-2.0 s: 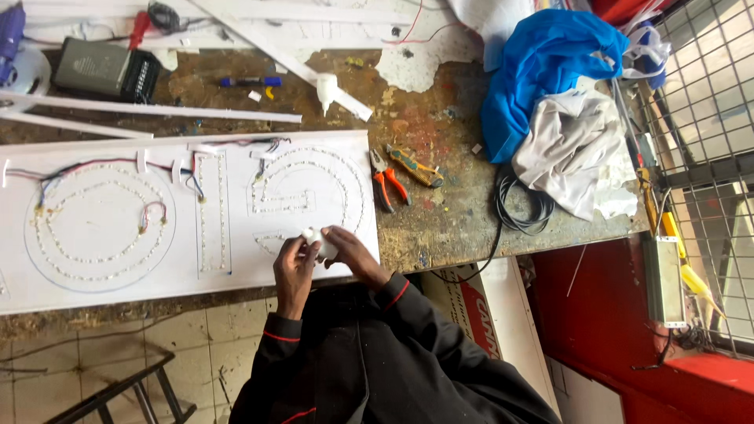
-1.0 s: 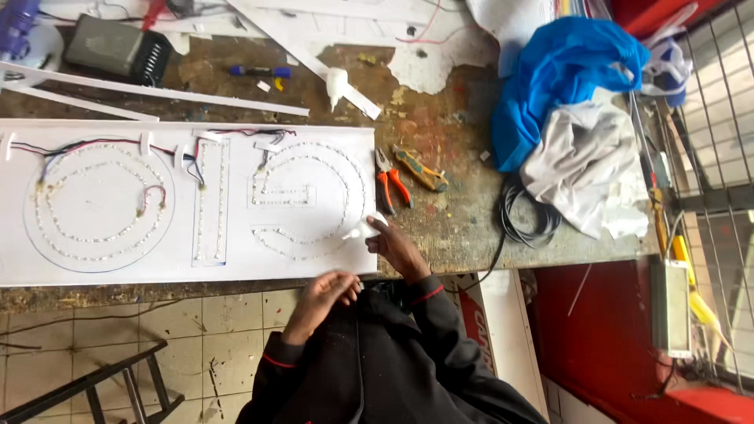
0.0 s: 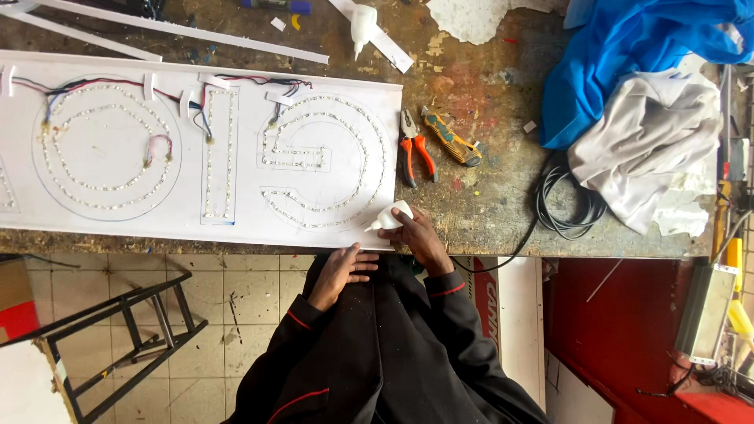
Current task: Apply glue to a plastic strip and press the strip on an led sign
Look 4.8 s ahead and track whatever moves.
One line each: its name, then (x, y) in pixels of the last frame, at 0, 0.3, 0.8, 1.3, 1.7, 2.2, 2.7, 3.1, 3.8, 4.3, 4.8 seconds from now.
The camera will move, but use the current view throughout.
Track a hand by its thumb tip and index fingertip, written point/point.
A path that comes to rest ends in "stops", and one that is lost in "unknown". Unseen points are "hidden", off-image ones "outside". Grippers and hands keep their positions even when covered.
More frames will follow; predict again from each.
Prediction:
white glue bottle: (392, 217) (388, 226) (389, 218) (360, 216) (344, 216) (349, 215) (359, 212) (335, 214) (318, 209) (306, 205) (379, 213)
left hand: (357, 242)/(366, 250) (360, 244)/(365, 249) (367, 243)/(376, 249) (366, 242)/(376, 249) (369, 244)/(376, 250) (374, 238)/(380, 246) (371, 238)/(380, 249) (369, 248)/(378, 254) (365, 254)/(374, 252) (370, 243)/(383, 249) (365, 241)/(377, 251)
right hand: (392, 210)/(389, 214) (389, 219)/(382, 219) (391, 211)/(385, 208) (348, 224)/(359, 220) (337, 225)/(349, 214) (340, 222)/(353, 214) (348, 222)/(359, 212) (326, 225)/(339, 213) (242, 218)/(256, 202) (300, 218)/(309, 202) (371, 222)/(377, 212)

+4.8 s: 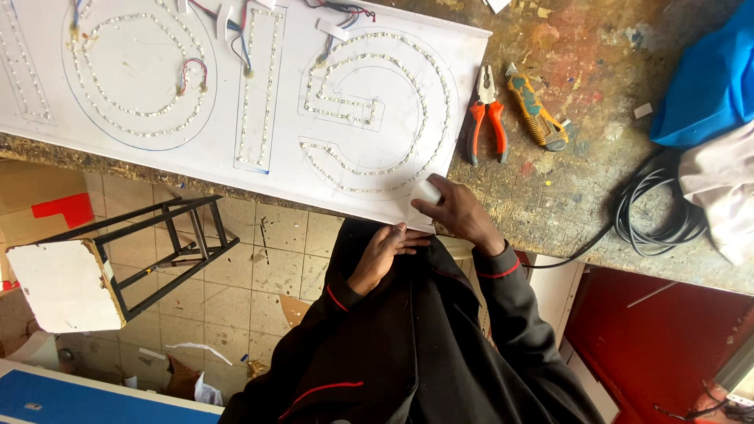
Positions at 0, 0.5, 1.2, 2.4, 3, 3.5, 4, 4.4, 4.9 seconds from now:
white glue bottle: (425, 196) (439, 198) (498, 198) stops
left hand: (404, 222)/(414, 233) (404, 222)/(412, 234) (405, 231)/(405, 226) (398, 226)/(397, 227) (396, 226)/(398, 226) (396, 225)/(398, 227) (372, 224)/(380, 226) stops
right hand: (415, 207)/(424, 194) (426, 207)/(437, 196) (481, 201)/(500, 196) (426, 237)/(431, 231) (428, 239)/(432, 235) (410, 238)/(415, 238) (400, 232)/(408, 236) stops

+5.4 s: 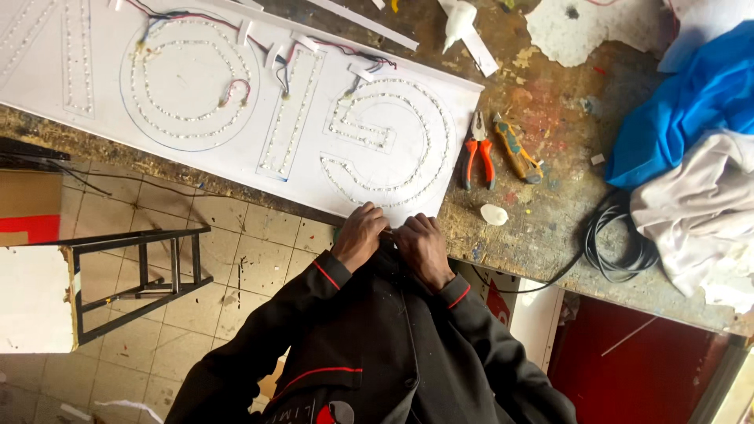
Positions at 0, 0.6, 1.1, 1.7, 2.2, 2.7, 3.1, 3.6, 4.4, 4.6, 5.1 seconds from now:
long white plastic strip: (474, 42) (474, 42) (474, 42) (474, 42) (474, 42) (474, 42) (474, 42) outside (400, 52) (403, 60) (383, 93)
left hand: (380, 223)/(381, 231) (373, 225)/(376, 229) (374, 227)/(380, 227) (392, 237)/(395, 230) (434, 200)/(434, 187) (471, 124)/(466, 81) (464, 92)/(460, 85) (501, 67)/(503, 63) (425, 201)/(438, 200) (428, 202)/(439, 191) (404, 140)/(399, 138)
right hand: (390, 232)/(401, 239) (387, 228)/(397, 235) (388, 230)/(395, 235) (401, 242)/(407, 238) (445, 213)/(428, 209) (456, 212)/(435, 209) (460, 211)/(438, 211) (463, 215)/(439, 217) (452, 191)/(435, 181) (437, 207)/(432, 189) (470, 204)/(457, 197)

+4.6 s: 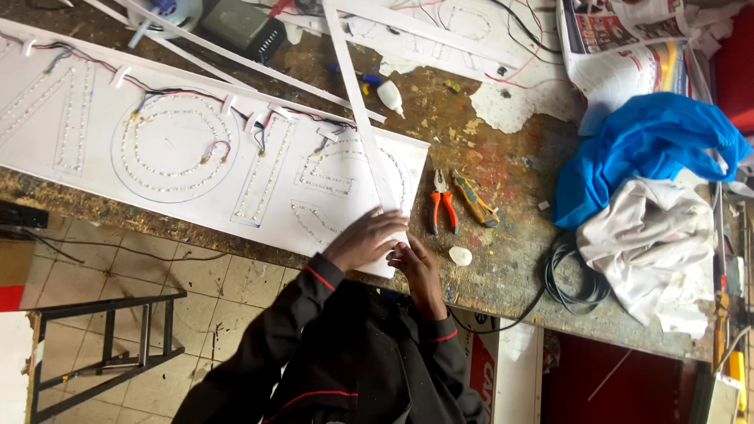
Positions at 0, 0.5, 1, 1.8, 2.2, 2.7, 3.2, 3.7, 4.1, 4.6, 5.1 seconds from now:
long white plastic strip: (362, 118) (367, 156) (239, 261) (406, 258) (416, 257) (423, 256) (432, 279) (469, 240) (439, 228) (409, 188) (489, 158)
left hand: (396, 241)/(406, 231) (373, 188)/(369, 187) (364, 196)/(370, 199) (396, 213)/(395, 213) (403, 216)/(399, 223) (398, 211)/(411, 219) (393, 229)/(399, 228) (376, 278)/(371, 282) (346, 281)/(354, 267) (313, 149)/(315, 157) (444, 148)/(452, 149)
right hand: (404, 245)/(399, 230) (434, 241)/(423, 237) (436, 165)/(432, 163) (406, 215)/(412, 211) (391, 267)/(403, 248) (395, 245)/(393, 236) (422, 217)/(443, 197) (433, 200)/(438, 191) (416, 196)/(434, 188) (432, 272)/(430, 274) (395, 275)/(404, 277)

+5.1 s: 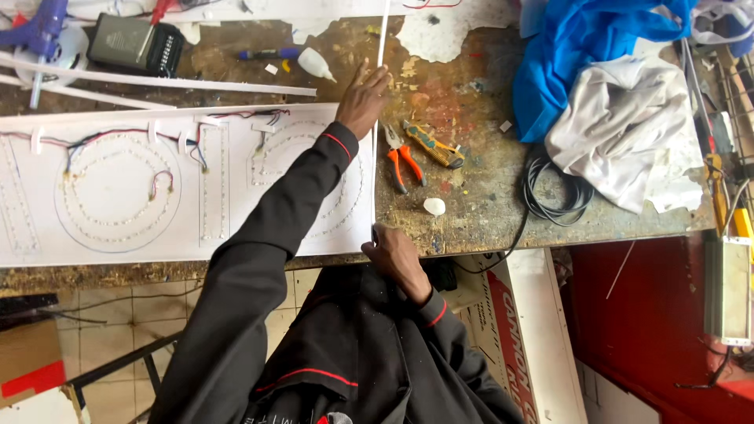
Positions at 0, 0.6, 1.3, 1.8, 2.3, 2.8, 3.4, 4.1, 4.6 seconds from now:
white glue bottle: (435, 206) (435, 206) (435, 206) (435, 206) (435, 206) (435, 206) (435, 206) (407, 238) (398, 237)
long white plastic strip: (377, 112) (369, 122) (372, 139) (377, 144) (376, 150) (377, 151) (376, 159) stops
left hand: (382, 103)/(390, 101) (379, 196)/(368, 182) (375, 213)/(369, 210) (378, 214)/(371, 213) stops
right hand: (370, 248)/(381, 246) (359, 236)/(370, 236) (368, 234)/(381, 245) (370, 237)/(382, 246) (370, 238)/(384, 247) (372, 239)/(383, 247) (418, 227)/(435, 230) (396, 238)/(400, 226) (386, 236)/(390, 228)

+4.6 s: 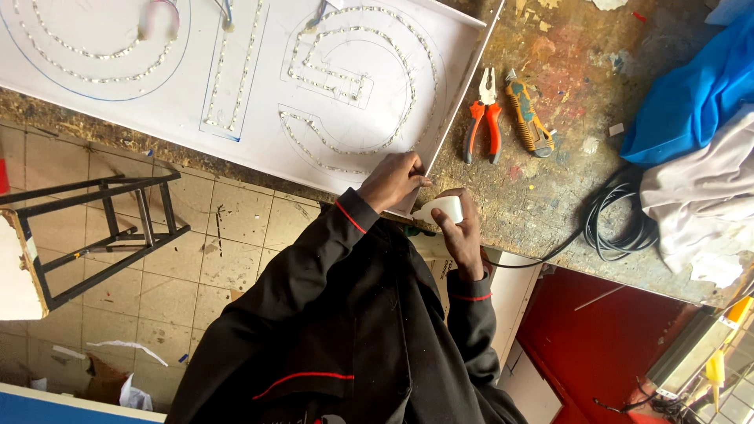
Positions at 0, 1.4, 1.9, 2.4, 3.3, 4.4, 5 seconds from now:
white glue bottle: (441, 211) (480, 176) (459, 188) (462, 195) (440, 223) (489, 168) (489, 168)
right hand: (434, 210)/(438, 200) (470, 176)/(499, 170) (452, 196)/(480, 184) (452, 198)/(462, 191) (434, 224)/(443, 215) (427, 186)/(426, 196) (429, 155)/(429, 179)

